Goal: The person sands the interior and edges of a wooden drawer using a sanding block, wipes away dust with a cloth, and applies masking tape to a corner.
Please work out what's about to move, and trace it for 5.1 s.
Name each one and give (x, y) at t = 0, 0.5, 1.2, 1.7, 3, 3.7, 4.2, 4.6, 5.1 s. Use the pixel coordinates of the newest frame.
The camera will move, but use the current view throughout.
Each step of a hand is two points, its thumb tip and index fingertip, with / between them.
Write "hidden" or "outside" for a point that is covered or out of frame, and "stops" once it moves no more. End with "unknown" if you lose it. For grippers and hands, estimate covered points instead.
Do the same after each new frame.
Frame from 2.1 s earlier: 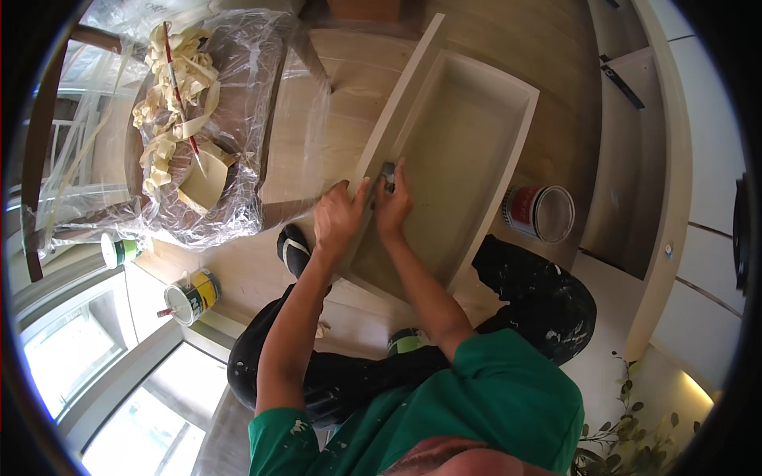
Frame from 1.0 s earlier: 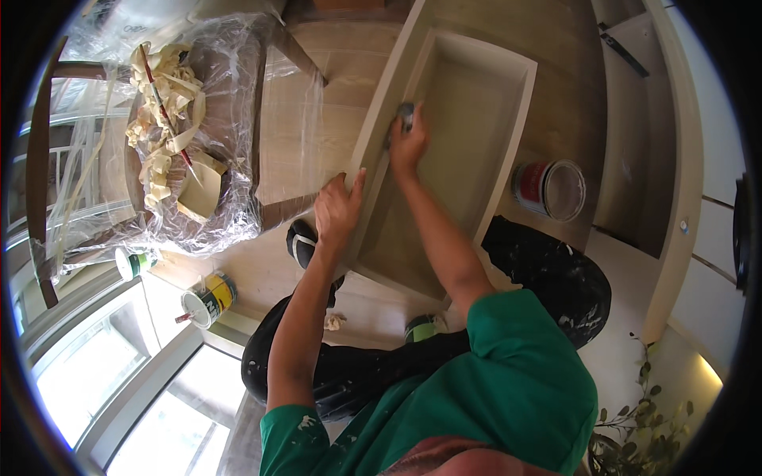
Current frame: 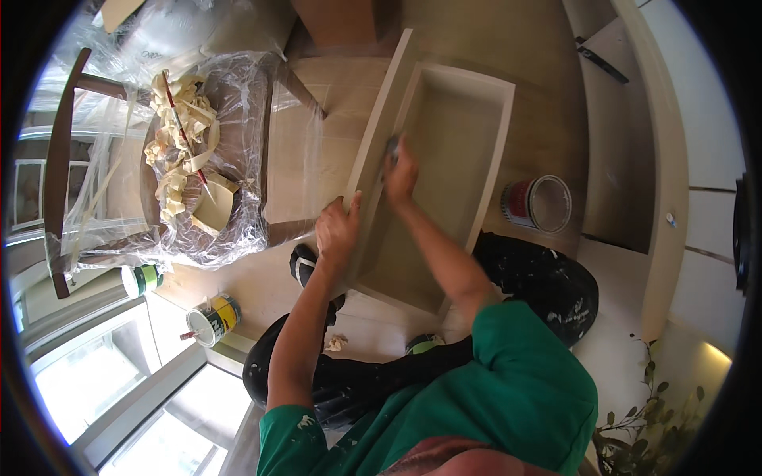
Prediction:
beige wooden drawer: (426, 181) (439, 201) (449, 176) (449, 176) (405, 240) (389, 223) (377, 231) (376, 237) (376, 239)
gray folded sandpaper: (393, 148) (468, 131) hidden hidden (398, 221) (376, 213) (357, 259) (353, 280) (355, 281)
left hand: (358, 195)/(344, 205) (365, 184)/(346, 161) (444, 73)/(432, 50) (397, 192)/(389, 157) (323, 226)/(326, 238) (321, 238)/(326, 251) stops
right hand: (388, 155)/(403, 133) (466, 142)/(461, 126) (518, 320)/(502, 283) (527, 318)/(516, 284) (415, 213)/(397, 212) (390, 206)/(373, 207) (372, 256)/(356, 256) (369, 270)/(356, 271) (368, 274)/(354, 275)

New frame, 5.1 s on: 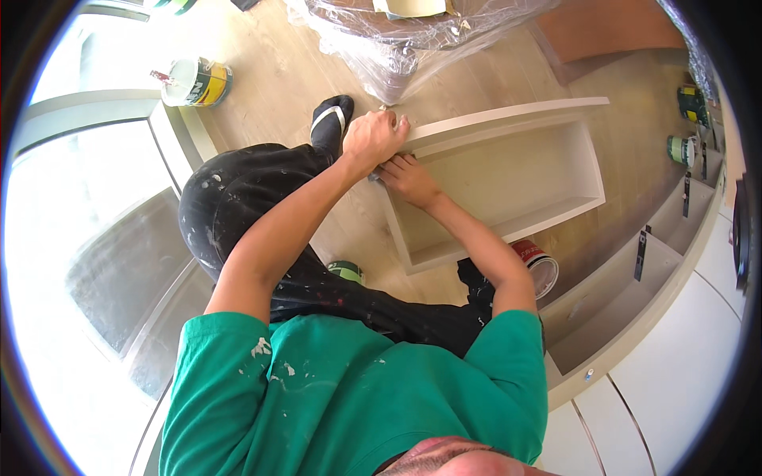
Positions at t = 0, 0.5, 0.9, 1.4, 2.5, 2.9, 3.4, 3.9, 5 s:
gray folded sandpaper: (375, 175) (369, 176) (411, 158) (469, 141) (429, 152) (446, 147) (380, 167) (398, 159) (579, 207)
left hand: (404, 119)/(390, 129) (403, 116)/(389, 125) (407, 120)/(392, 129) (403, 119)/(389, 130) (404, 119)/(391, 126) (403, 118)/(388, 128) (402, 115)/(386, 126) (403, 117)/(388, 125) (408, 112)/(397, 114)
right hand: (391, 181)/(380, 170) (384, 181)/(374, 170) (423, 169)/(415, 159) (475, 151)/(467, 139) (436, 164)/(427, 154) (456, 157)/(449, 145) (389, 175)/(380, 165) (374, 181)/(366, 173) (584, 219)/(584, 204)

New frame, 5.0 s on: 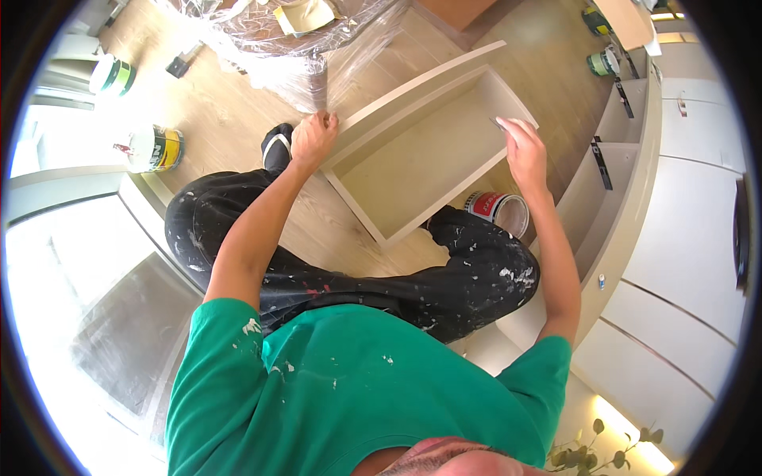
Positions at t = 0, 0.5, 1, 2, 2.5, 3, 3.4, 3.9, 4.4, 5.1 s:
gray folded sandpaper: (500, 125) (539, 230) (545, 241) (547, 240) (524, 230) (378, 162) (343, 166) (356, 131) (258, 15) (221, 5)
left hand: (334, 115)/(326, 121) (388, 162)/(384, 131) (345, 192)/(330, 164) (333, 190)/(311, 173) (312, 160)/(299, 143) (316, 82)/(308, 61) (333, 94)/(325, 78) (352, 140)/(357, 122) (262, 19)/(259, 10) (224, 2)/outside
right hand: (510, 132)/(503, 120) (535, 233)/(542, 221) (544, 243)/(554, 232) (546, 242)/(555, 232) (537, 222)/(538, 214) (386, 148)/(387, 151) (350, 157)/(354, 161) (376, 124)/(370, 121) (507, 260)/(524, 247) (484, 289)/(513, 277)

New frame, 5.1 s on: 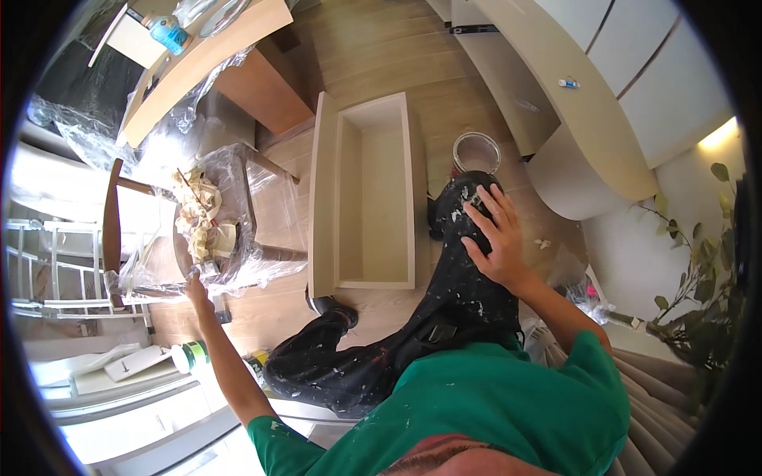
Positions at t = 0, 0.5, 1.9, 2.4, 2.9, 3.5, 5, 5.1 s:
beige wooden drawer: (367, 194) (367, 194) (339, 205) (293, 264) (283, 286) (274, 295) (268, 287) (271, 287)
left hand: (195, 270)/(193, 269) (273, 225)/(266, 215) (299, 236)/(291, 248) (218, 312)/(182, 309) (216, 334)/(215, 326) (212, 344)/(212, 338) (195, 362)/(194, 348) (195, 359)/(195, 344)
right hand: (468, 238)/(468, 206) (436, 131)/(439, 112) (383, 140)/(390, 130) (340, 177)/(332, 152) (334, 190)/(318, 154) (357, 310)/(335, 311) (305, 359)/(277, 343) (282, 365)/(248, 342)

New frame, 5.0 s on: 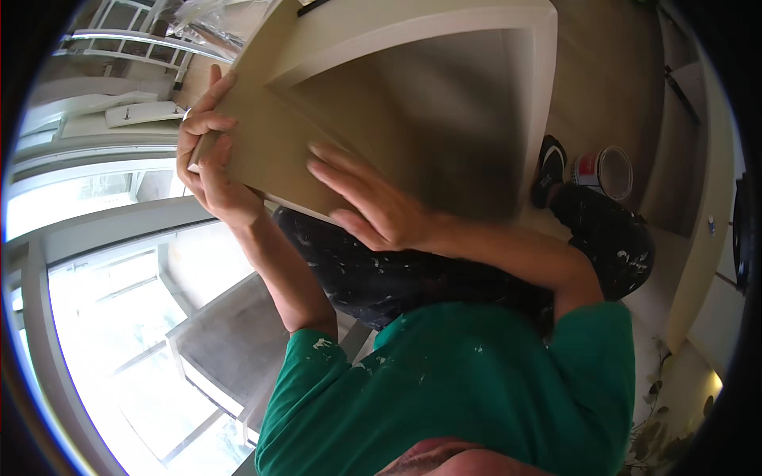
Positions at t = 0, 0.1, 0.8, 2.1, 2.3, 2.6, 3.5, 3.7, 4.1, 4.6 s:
beige wooden drawer: (393, 107) (397, 110) (394, 119) (342, 128) (343, 125) (330, 127) (317, 165) (330, 145) (381, 117) (425, 112)
left hand: (220, 140)/(233, 118) (223, 136)/(238, 113) (202, 153)/(215, 134) (227, 129)/(232, 99) (226, 123)/(233, 90) (240, 124)/(248, 89) (258, 118)/(266, 90) (257, 133)/(264, 97) (247, 134)/(255, 100) (261, 128)/(259, 94)
right hand: (360, 216)/(343, 176) (329, 206)/(310, 152) (443, 260)/(446, 239) (443, 247)/(439, 242) (357, 183)/(333, 141) (404, 215)/(386, 184) (419, 192)/(429, 144) (438, 214)/(440, 176) (436, 248)/(432, 232) (418, 245)/(418, 234)

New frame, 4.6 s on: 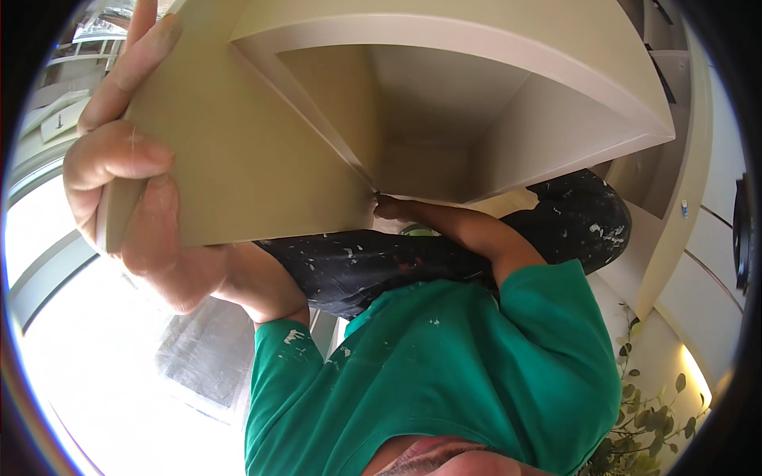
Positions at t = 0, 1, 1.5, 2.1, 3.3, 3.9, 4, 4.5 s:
beige wooden drawer: (393, 107) (386, 100) (380, 89) (379, 89) (452, 41) (513, 59) (505, 61) (536, 94)
left hand: (163, 169)/(138, 137) (109, 179)/(122, 142) (82, 177)/(90, 128) (83, 170)/(76, 115) (180, 150)/(185, 120) (228, 125)/(223, 87) (219, 126)/(215, 93) (262, 117)/(265, 78)
right hand: (373, 212)/(371, 199) (384, 228)/(376, 203) (392, 229)/(386, 195) (398, 218)/(389, 195) (405, 208)/(403, 193) (413, 203)/(416, 194) (412, 202)/(416, 194) (408, 194)/(415, 190)

